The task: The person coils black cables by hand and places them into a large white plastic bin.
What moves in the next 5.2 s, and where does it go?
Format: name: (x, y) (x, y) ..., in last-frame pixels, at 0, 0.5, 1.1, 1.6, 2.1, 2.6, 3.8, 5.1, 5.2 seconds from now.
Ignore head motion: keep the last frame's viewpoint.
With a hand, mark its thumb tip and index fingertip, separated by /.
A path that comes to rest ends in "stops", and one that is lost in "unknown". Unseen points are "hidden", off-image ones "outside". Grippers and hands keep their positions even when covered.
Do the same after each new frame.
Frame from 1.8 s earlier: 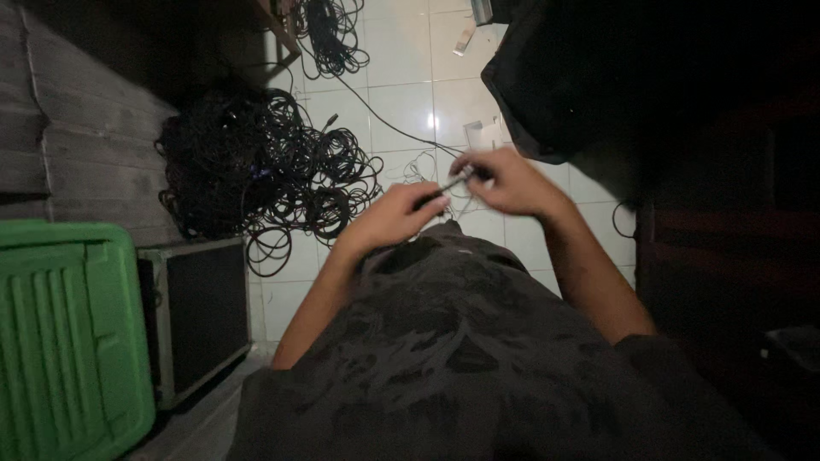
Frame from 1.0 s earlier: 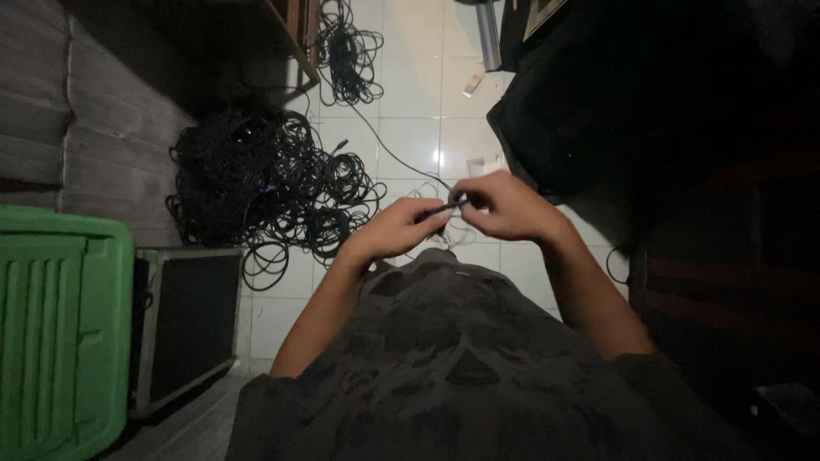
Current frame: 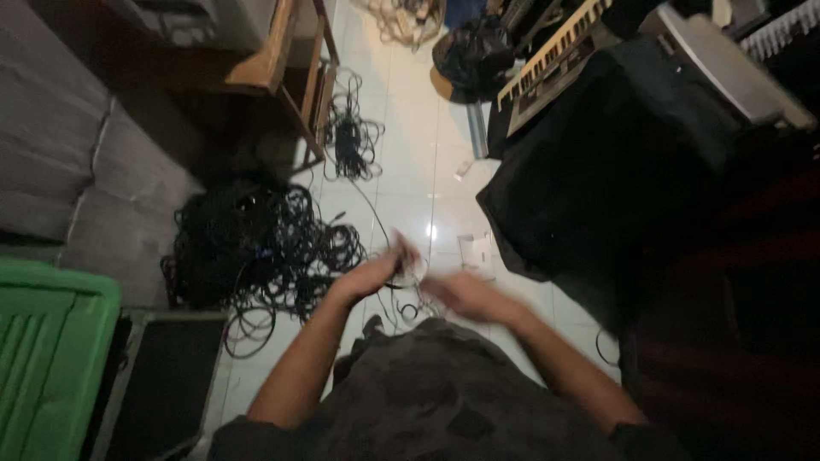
black audio cable: (402, 269) (405, 303) (369, 269) (374, 335) (317, 296) (337, 394) (452, 437) (470, 407) (467, 421)
left hand: (396, 229)/(423, 265) (376, 259)/(431, 321) (309, 244)/(382, 262) (355, 296)/(390, 357) (339, 282)/(341, 282) (326, 346)/(360, 382) (416, 411)/(476, 431) (475, 370)/(488, 416) (452, 386)/(491, 429)
right hand: (430, 296)/(431, 292) (435, 272)/(434, 268) (399, 314)/(400, 304) (411, 301)/(403, 286) (379, 349)/(364, 331) (349, 390)/(348, 374) (465, 366)/(450, 352) (489, 352)/(475, 335) (483, 351)/(469, 335)

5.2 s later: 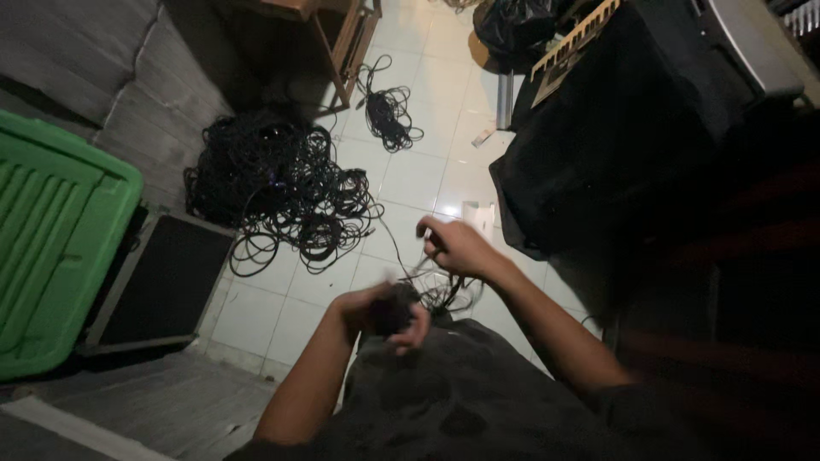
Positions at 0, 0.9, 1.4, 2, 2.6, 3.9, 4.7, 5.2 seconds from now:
black audio cable: (396, 309) (394, 254) (377, 248) (372, 217) (342, 208) (418, 271) (442, 238) (422, 204)
left hand: (384, 266)/(414, 316) (387, 215)/(419, 228) (371, 205)/(399, 210) (367, 179)/(392, 175) (349, 161)/(376, 210) (417, 230)/(446, 261) (456, 231)/(456, 242) (409, 180)/(410, 187)
right hand: (429, 258)/(419, 242) (438, 249)/(442, 231) (443, 232)/(436, 196) (363, 247)/(386, 200) (416, 182)/(397, 174) (437, 235)/(422, 257) (463, 204)/(449, 230) (450, 230)/(445, 230)

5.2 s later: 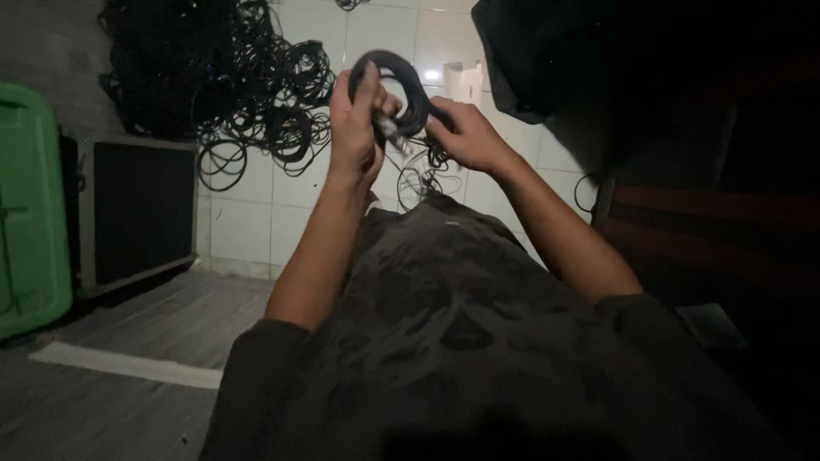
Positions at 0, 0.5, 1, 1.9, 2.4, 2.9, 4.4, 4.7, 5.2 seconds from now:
black audio cable: (391, 97) (405, 125) (346, 93) (421, 170) (394, 138) (417, 178) (404, 154) (366, 93) (412, 182)
left hand: (368, 70)/(371, 78) (370, 98)/(391, 114) (343, 74)/(333, 72) (425, 153)/(436, 135) (370, 99)/(394, 99) (422, 153)/(418, 165) (409, 148)/(404, 152) (354, 81)/(361, 72) (404, 159)/(414, 168)
right hand: (432, 125)/(426, 125) (415, 132)/(429, 104) (431, 165)/(414, 149) (416, 124)/(399, 140) (427, 192)/(425, 180) (442, 132)/(439, 102) (428, 125)/(419, 88) (420, 147)/(426, 151) (401, 150)/(393, 118)

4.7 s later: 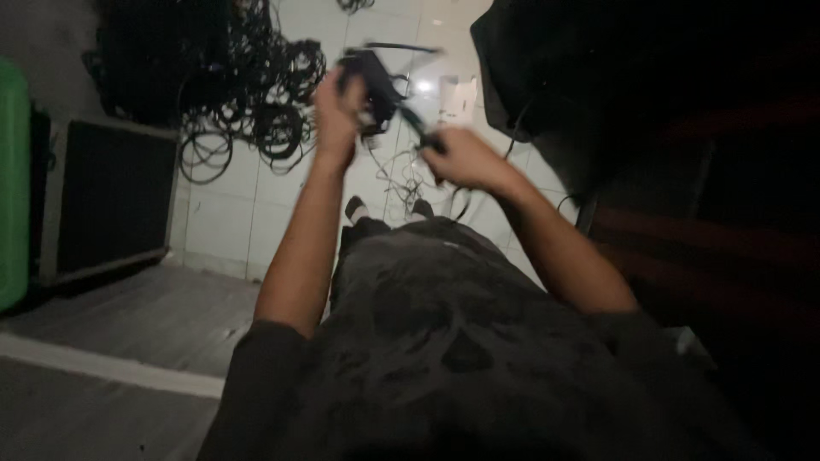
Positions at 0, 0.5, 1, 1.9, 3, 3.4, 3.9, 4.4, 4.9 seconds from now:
black audio cable: (372, 92) (411, 185) (377, 115) (371, 102) (386, 179) (367, 99) (391, 138) (398, 168) (415, 155)
left hand: (360, 79)/(367, 71) (406, 161)/(414, 170) (382, 105)/(379, 103) (328, 81)/(344, 63) (398, 153)/(393, 154) (340, 74)/(352, 79) (366, 108)/(370, 118) (410, 160)/(402, 168) (423, 146)/(416, 149)
right hand: (421, 151)/(426, 155) (401, 152)/(395, 120) (394, 142)/(398, 132) (426, 149)/(428, 162) (423, 126)/(422, 125) (395, 155)/(397, 167) (398, 157)/(394, 132) (431, 105)/(402, 129) (409, 176)/(405, 121)

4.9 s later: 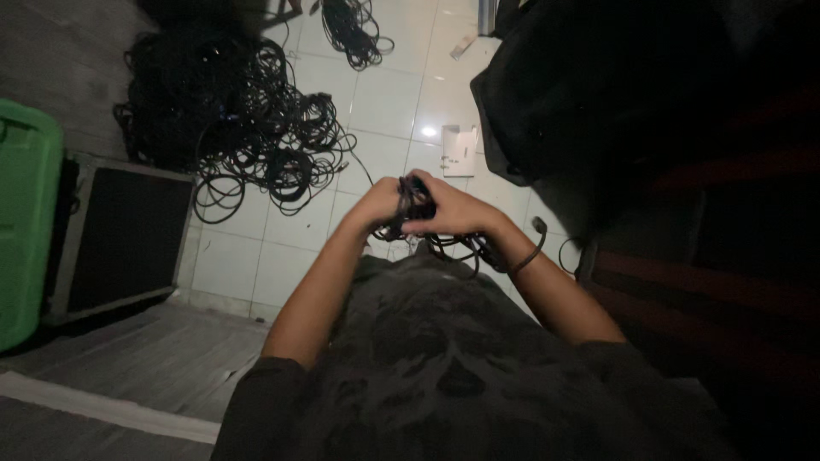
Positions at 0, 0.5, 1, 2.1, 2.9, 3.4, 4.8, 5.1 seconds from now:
black audio cable: (414, 209) (409, 215) (403, 195) (270, 155) (380, 49) (449, 11) outside outside
left hand: (422, 199)/(415, 202) (416, 210)/(421, 202) (399, 222)/(392, 205) (275, 152)/(292, 144) (379, 72)/outside (417, 36)/(454, 15) outside outside
right hand: (407, 231)/(404, 179) (403, 248)/(407, 174) (405, 215)/(404, 161) (340, 223)/(314, 192) (414, 134)/(400, 92) outside outside outside

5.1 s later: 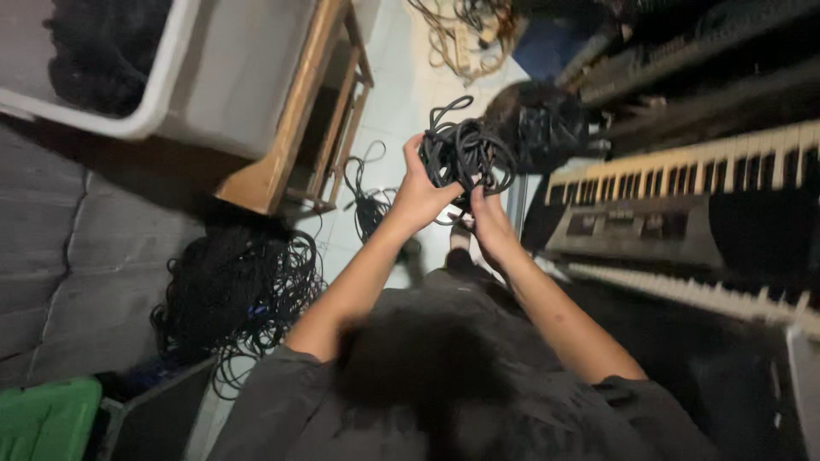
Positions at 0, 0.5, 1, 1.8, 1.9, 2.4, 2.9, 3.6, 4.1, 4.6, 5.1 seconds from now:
black audio cable: (464, 154) outside outside outside outside outside outside outside outside hidden hidden
left hand: (467, 185)/(426, 142) outside outside outside outside outside outside outside (254, 50)/(280, 65) (447, 242)/(432, 257) (543, 367)/(534, 396)
right hand: (479, 191)/(474, 175) (459, 5)/outside outside outside outside outside outside outside outside (339, 114)/(322, 124) (372, 262)/(362, 274)

